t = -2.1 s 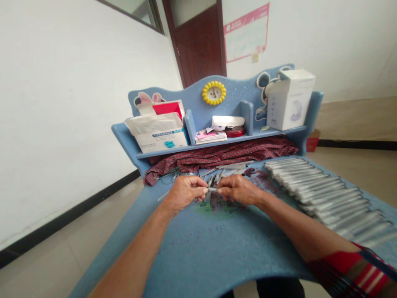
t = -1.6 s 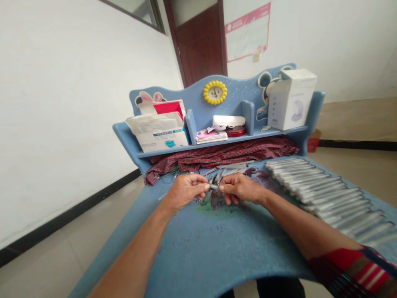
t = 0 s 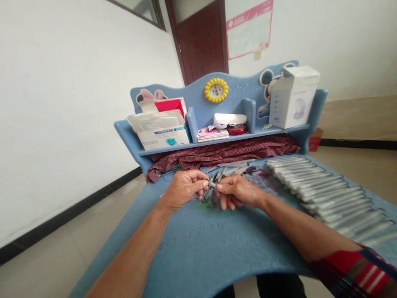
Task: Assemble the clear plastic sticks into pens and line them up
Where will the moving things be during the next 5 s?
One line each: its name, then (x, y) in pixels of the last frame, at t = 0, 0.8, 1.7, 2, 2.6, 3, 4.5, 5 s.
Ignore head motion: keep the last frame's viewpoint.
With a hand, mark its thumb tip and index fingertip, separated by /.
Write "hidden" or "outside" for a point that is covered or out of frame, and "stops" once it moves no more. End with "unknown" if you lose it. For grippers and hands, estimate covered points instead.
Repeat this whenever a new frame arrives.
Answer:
clear plastic pen: (213, 185) (216, 186) (214, 185) (215, 185) (215, 186) (215, 187) (239, 177) (232, 177)
left hand: (210, 184)/(209, 183) (208, 184)/(209, 183) (208, 184)/(208, 184) (209, 185)/(209, 185) (210, 186)/(211, 186) (211, 187)/(212, 188) (198, 184)/(198, 187) (197, 192)/(197, 195)
right hand: (216, 187)/(219, 197) (215, 191)/(220, 190) (216, 186)/(220, 192) (216, 187)/(219, 192) (216, 188)/(220, 192) (216, 188)/(221, 194) (234, 162)/(236, 169) (232, 168)/(236, 171)

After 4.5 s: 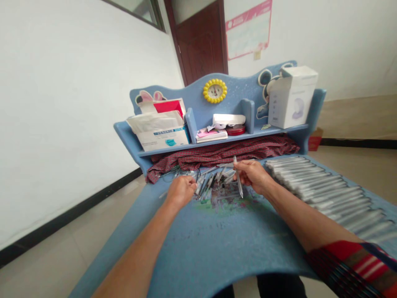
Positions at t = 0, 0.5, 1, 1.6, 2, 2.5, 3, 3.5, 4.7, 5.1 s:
clear plastic pen: (238, 177) (231, 177) (229, 169) (227, 171) (226, 172) (226, 173) (227, 171) (220, 166) (336, 183) hidden
left hand: (197, 184)/(197, 188) (196, 193)/(196, 195) (211, 189)/(210, 189) (213, 189)/(212, 189) (214, 185)/(214, 186) (214, 183)/(214, 188) (214, 182)/(214, 187) (211, 176)/(210, 182) (221, 189)/(217, 197) (197, 178)/(195, 187)
right hand: (233, 163)/(235, 169) (231, 168)/(234, 171) (233, 162)/(235, 164) (233, 164)/(234, 165) (230, 168)/(232, 168) (231, 168)/(231, 170) (229, 167)/(229, 169) (219, 173)/(222, 176) (336, 188)/(329, 190) (296, 190)/(293, 192)

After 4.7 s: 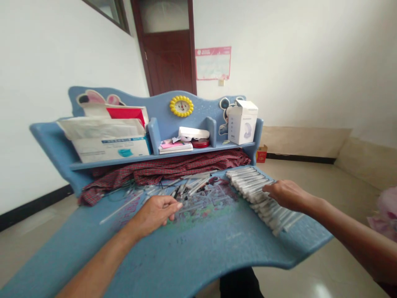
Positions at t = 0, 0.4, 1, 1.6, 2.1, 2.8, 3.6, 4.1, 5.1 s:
clear plastic pen: hidden hidden hidden hidden (190, 198) (191, 217) (202, 213) (176, 226) (176, 223)
thin ink refill: hidden hidden hidden hidden hidden hidden hidden (172, 180) (164, 175)
left hand: (185, 204)/(180, 213) (159, 195)/(155, 206) (152, 204)/(149, 211) (157, 204)/(155, 210) (154, 208)/(153, 213) (154, 218)/(152, 224) (150, 220)/(150, 225) (165, 199)/(166, 190) (168, 194)/(165, 186)
right hand: (273, 193)/(270, 195) (248, 198)/(247, 200) (199, 190)/(198, 190) (200, 194)/(199, 196) (200, 199)/(197, 201) (192, 217)/(192, 216) (198, 206)/(199, 208) (173, 227)/(177, 228) (173, 222)/(177, 224)

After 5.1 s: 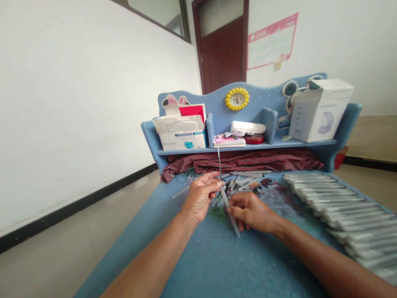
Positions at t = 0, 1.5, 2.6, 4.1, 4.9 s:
clear plastic pen: (230, 213) (232, 199) (250, 185) (235, 206) (233, 196)
left hand: (223, 183)/(220, 175) (219, 176)/(223, 177) (234, 202)/(239, 209) (224, 182)/(225, 181) (220, 182)/(219, 183)
right hand: (228, 210)/(231, 214) (233, 200)/(234, 205) (251, 184)/(250, 189) (234, 206)/(236, 211) (235, 197)/(232, 202)

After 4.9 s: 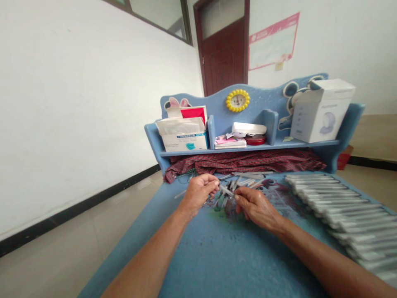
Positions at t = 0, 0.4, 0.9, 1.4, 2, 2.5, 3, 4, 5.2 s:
clear plastic pen: (234, 196) (235, 196) (236, 197) (236, 197) (236, 197) (236, 197) (235, 197) (233, 189) (277, 187)
left hand: (221, 183)/(220, 184) (222, 182)/(222, 183) (224, 184)/(223, 185) (224, 184)/(223, 185) (224, 184)/(223, 185) (223, 185)/(223, 186) (223, 184)/(223, 185) (224, 180)/(221, 177) (211, 187)/(214, 186)
right hand: (235, 197)/(233, 202) (234, 198)/(235, 200) (231, 199)/(234, 198) (233, 198)/(236, 201) (233, 200)/(237, 202) (232, 197)/(234, 201) (233, 197)/(235, 203) (235, 193)/(237, 196) (273, 181)/(273, 189)

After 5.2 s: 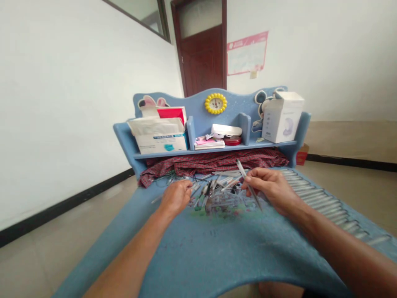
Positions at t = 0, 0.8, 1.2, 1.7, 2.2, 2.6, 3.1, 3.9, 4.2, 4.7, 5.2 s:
clear plastic pen: (248, 183) (230, 191) (218, 209) (213, 215) (210, 211) (211, 209) (211, 209) (212, 214) (267, 182) (335, 190) hidden
left hand: (191, 190)/(194, 188) (207, 191)/(206, 190) (208, 190)/(208, 184) (208, 189)/(207, 184) (207, 190)/(205, 182) (208, 191)/(206, 187) (209, 190)/(205, 191) (217, 190)/(214, 189) (222, 191)/(220, 189) (230, 202)/(229, 202) (229, 204)/(227, 204)
right hand: (245, 178)/(246, 186) (228, 187)/(232, 186) (221, 213)/(212, 214) (216, 224)/(211, 227) (213, 229)/(210, 225) (215, 228)/(210, 223) (218, 225)/(209, 221) (216, 211)/(211, 208) (264, 190)/(260, 181) (323, 186)/(335, 172) (335, 187)/(333, 189)

